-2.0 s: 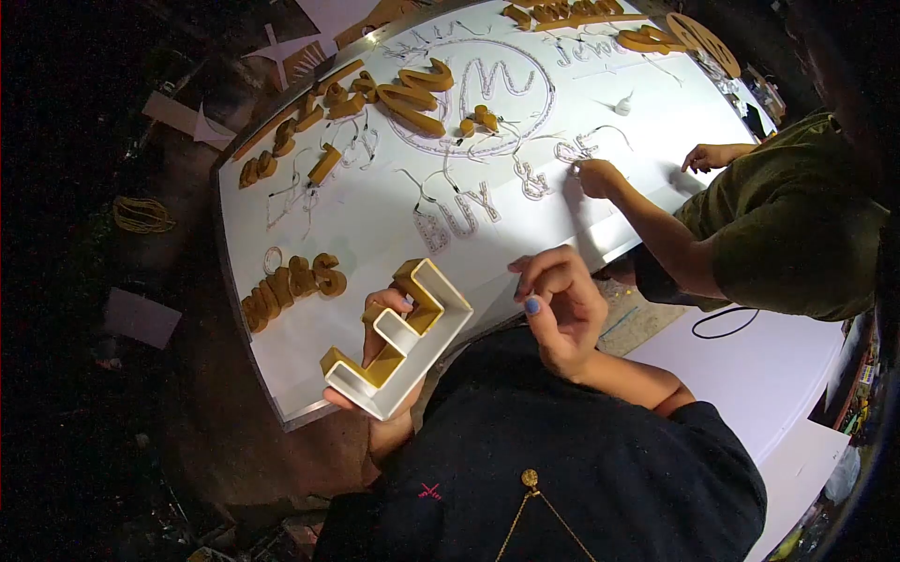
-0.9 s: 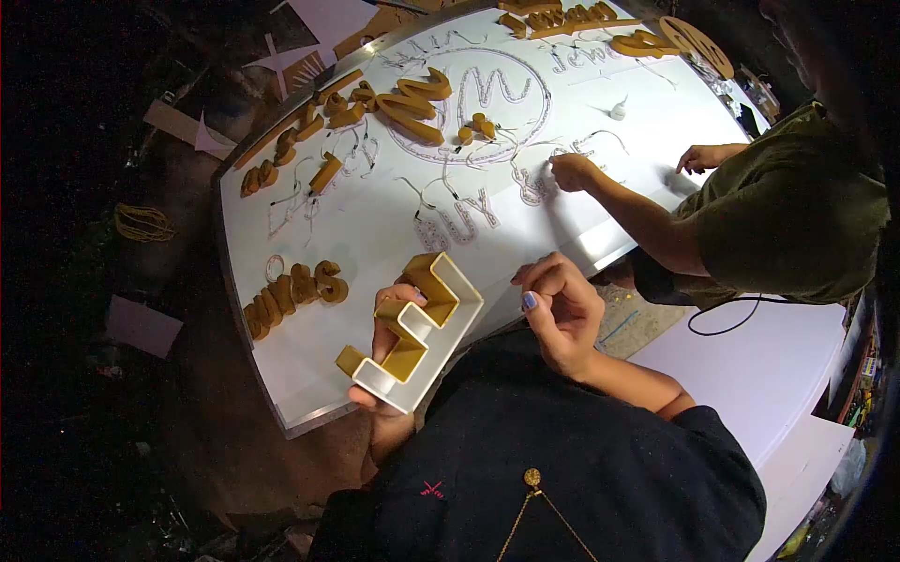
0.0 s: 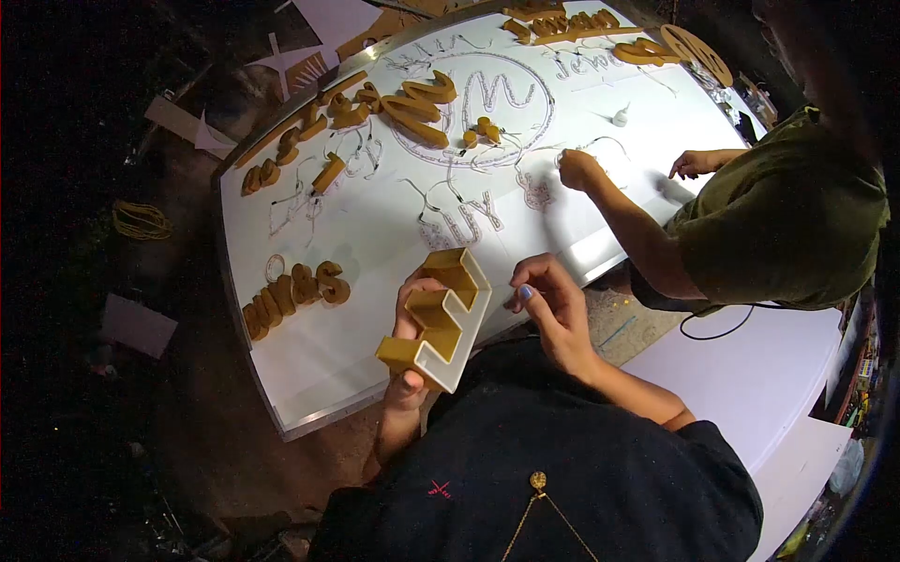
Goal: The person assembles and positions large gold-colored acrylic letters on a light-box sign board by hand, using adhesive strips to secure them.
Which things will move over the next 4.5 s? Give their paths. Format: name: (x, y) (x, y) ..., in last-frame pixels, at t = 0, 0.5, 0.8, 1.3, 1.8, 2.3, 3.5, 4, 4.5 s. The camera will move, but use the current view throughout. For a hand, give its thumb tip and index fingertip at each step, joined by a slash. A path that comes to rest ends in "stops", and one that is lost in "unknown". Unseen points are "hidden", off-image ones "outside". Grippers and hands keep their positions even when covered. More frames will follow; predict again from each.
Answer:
gold letter E: (437, 320) (424, 291) (425, 279) (463, 309) (479, 305) (405, 283) (347, 270) (351, 273) (347, 262)
left hand: (412, 380)/(431, 283) (412, 301)/(415, 268) (418, 289)/(421, 257) (469, 305)/(458, 290) (494, 309)/(464, 284) (417, 294)/(382, 257) (332, 291)/(319, 240) (362, 294)/(344, 240) (350, 280)/(339, 231)
right hand: (519, 290)/(518, 279) (535, 256)/(544, 273) (475, 301)/(487, 291) (616, 255)/(621, 256) (590, 286)/(599, 294) (626, 334)/(626, 342) (613, 375)/(611, 381) (615, 383)/(613, 390) (616, 375)/(609, 379)

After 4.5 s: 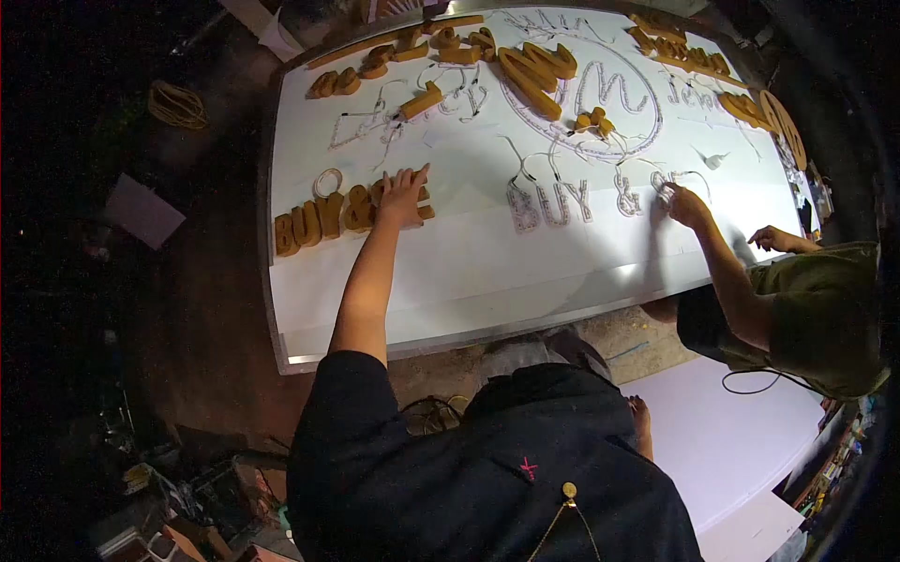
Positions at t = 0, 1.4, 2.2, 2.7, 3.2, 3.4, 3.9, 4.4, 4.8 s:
left hand: (420, 221)/(426, 165) (503, 313)/(462, 270) stops
right hand: (641, 396)/(635, 397) (659, 293)/(654, 303) (658, 288)/(656, 294) (653, 218)/(656, 221) (652, 215)/(655, 218) (651, 209)/(652, 211) (663, 207)/(666, 211) (648, 192)/(650, 195) (576, 132)/(575, 132)

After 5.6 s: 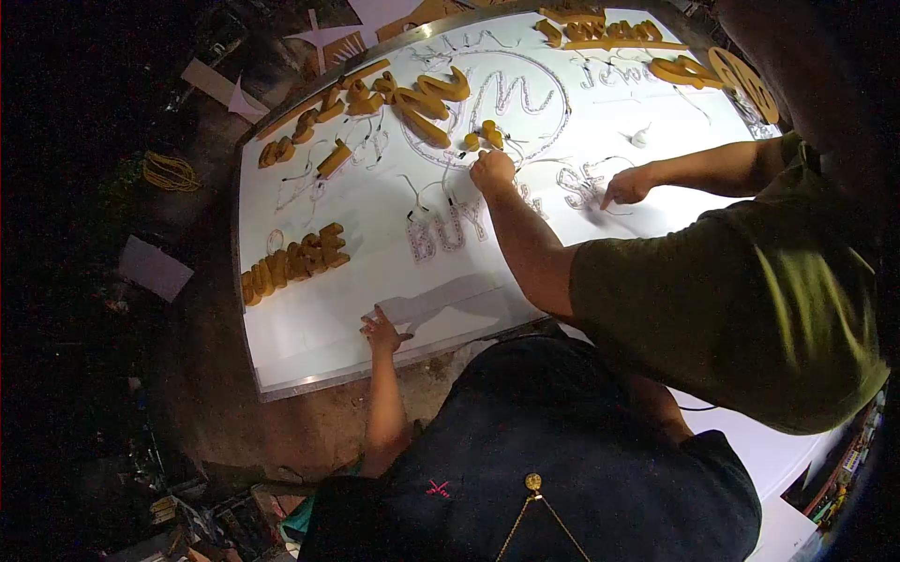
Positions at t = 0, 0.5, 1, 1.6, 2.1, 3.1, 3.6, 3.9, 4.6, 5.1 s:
left hand: (413, 338)/(375, 306) (413, 337)/(373, 306) (412, 337)/(372, 306) (410, 336)/(372, 306) (409, 336)/(373, 306) (405, 354)/(404, 342) (400, 363)/(389, 331) stops
right hand: (483, 163)/(480, 161) (589, 173)/(570, 176) (585, 295)/(581, 306) (586, 296)/(577, 312) (562, 333)/(555, 342) (529, 381)/(537, 381) (513, 361)/(522, 358) (520, 366)/(525, 365) (525, 367)/(530, 367) (529, 366)/(528, 362)

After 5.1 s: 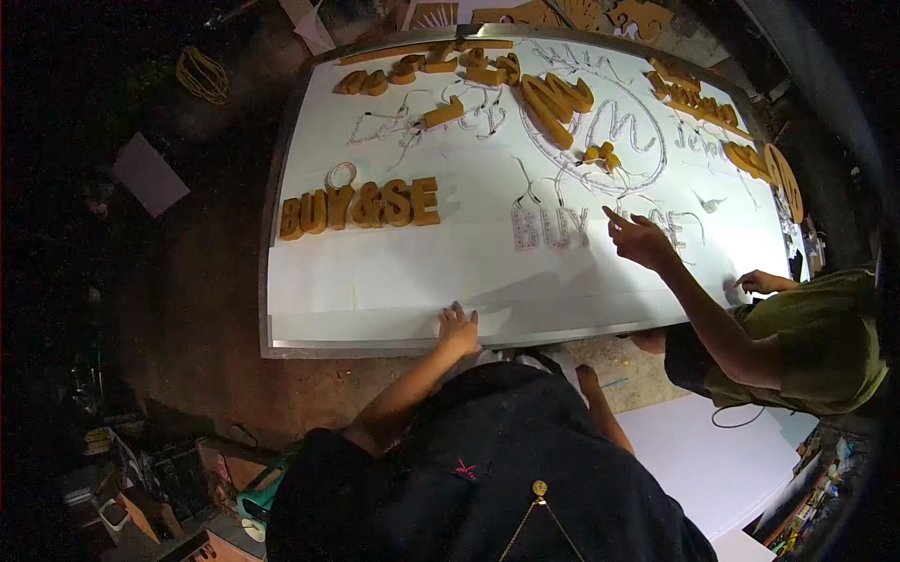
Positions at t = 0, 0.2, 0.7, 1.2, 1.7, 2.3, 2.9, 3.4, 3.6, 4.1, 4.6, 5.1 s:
gold letter L: (443, 112) (443, 112) (452, 109) (448, 110) (534, 181) (592, 271) (620, 277) (481, 214) (461, 199) (454, 201) stops
left hand: (479, 349)/(471, 312) (479, 303)/(470, 279) (444, 120)/(442, 105) (444, 121)/(441, 109) (504, 167)/(525, 160) (569, 250)/(553, 219) (625, 275)/(603, 265) (488, 212)/(471, 209) (465, 195)/(454, 192) (457, 196)/(449, 194) (467, 283)/(442, 270) (448, 291)/(428, 271)
right hand: (575, 375)/(574, 372) (574, 377)/(573, 377) (584, 397)/(580, 402) (585, 394)/(581, 398) (599, 246)/(577, 251) (606, 275)/(584, 258) (626, 278)/(611, 262) (679, 289)/(673, 280) (719, 293)/(703, 278) (679, 342)/(665, 328) (630, 362)/(623, 363) (585, 370)/(584, 372)

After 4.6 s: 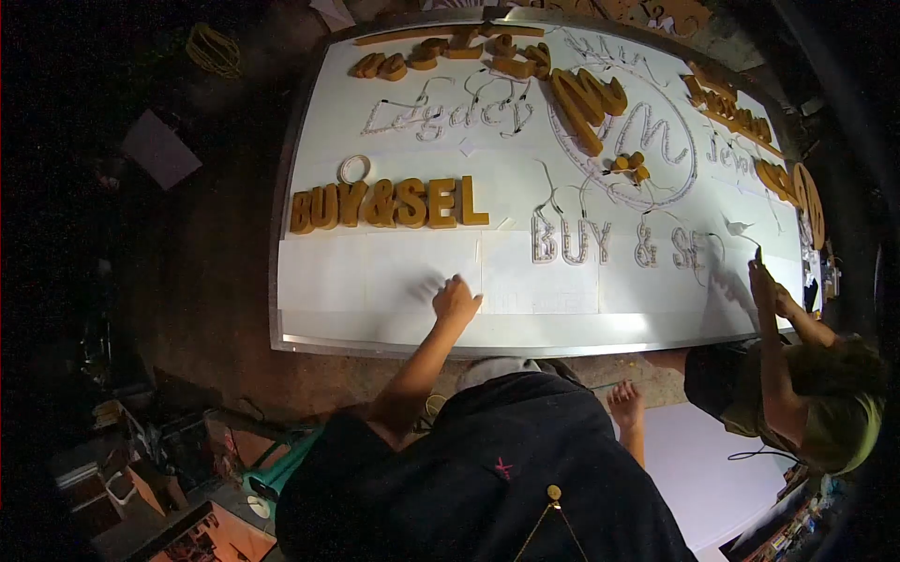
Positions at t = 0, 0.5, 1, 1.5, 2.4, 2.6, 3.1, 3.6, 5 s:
gold letter L: (512, 66) (512, 66) (512, 66) (503, 64) (502, 47) (497, 103) (540, 309) (646, 369) (628, 295)
L-shaped LED insert with wire: hidden hidden hidden hidden hidden (476, 107) (521, 301) (609, 345) (658, 311)
left hand: (480, 296)/(456, 280) (460, 303)/(441, 280) (468, 288)/(432, 249) (461, 289)/(427, 253) (455, 281)/(421, 249) (462, 239)/(442, 218) (527, 307)/(527, 264) (617, 333)/(633, 293) (634, 295)/(621, 274)
right hand: (634, 382)/(627, 383) (589, 383)/(588, 385) (595, 174)/(598, 170) (499, 69)/(506, 51) (507, 41)/(498, 54) (493, 116)/(493, 104) (529, 332)/(550, 309) (639, 380)/(654, 374) (631, 322)/(647, 304)

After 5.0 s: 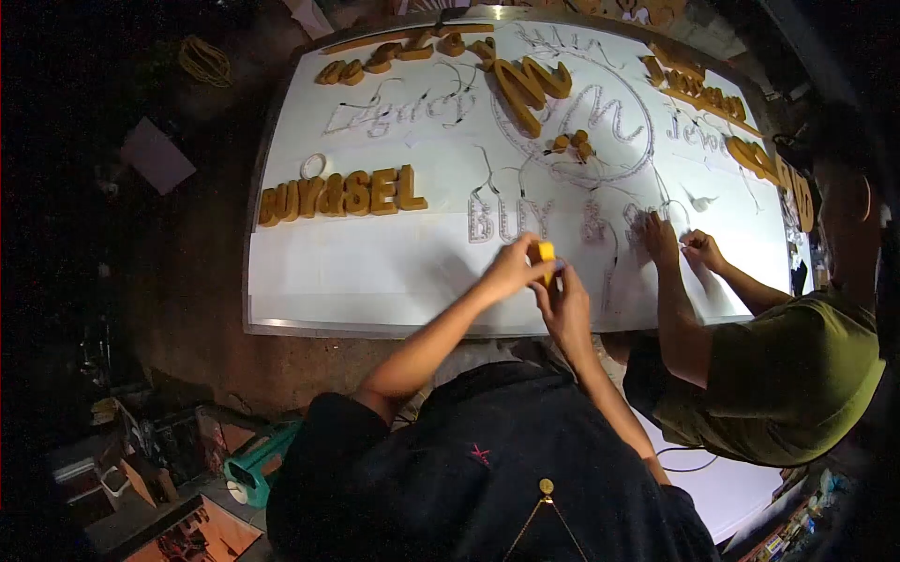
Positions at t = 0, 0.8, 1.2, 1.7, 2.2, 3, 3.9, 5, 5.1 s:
gold letter L: (546, 261) (438, 192) stops
left hand: (551, 260)/(539, 241) (440, 176)/(434, 162) (437, 176)/(431, 157) (396, 274)/(379, 251) (343, 297)/(325, 285) (342, 298)/(323, 287) (340, 298)/(323, 286) (304, 173)/(290, 157) (296, 153)/(282, 140)
right hand: (544, 286)/(561, 267) (553, 390)/(564, 379) (536, 388)/(545, 379) (544, 419)/(545, 419) (557, 326)/(549, 336) (546, 323)/(539, 337) (547, 322)/(540, 340) (411, 88)/(409, 74) (420, 70)/(417, 52)

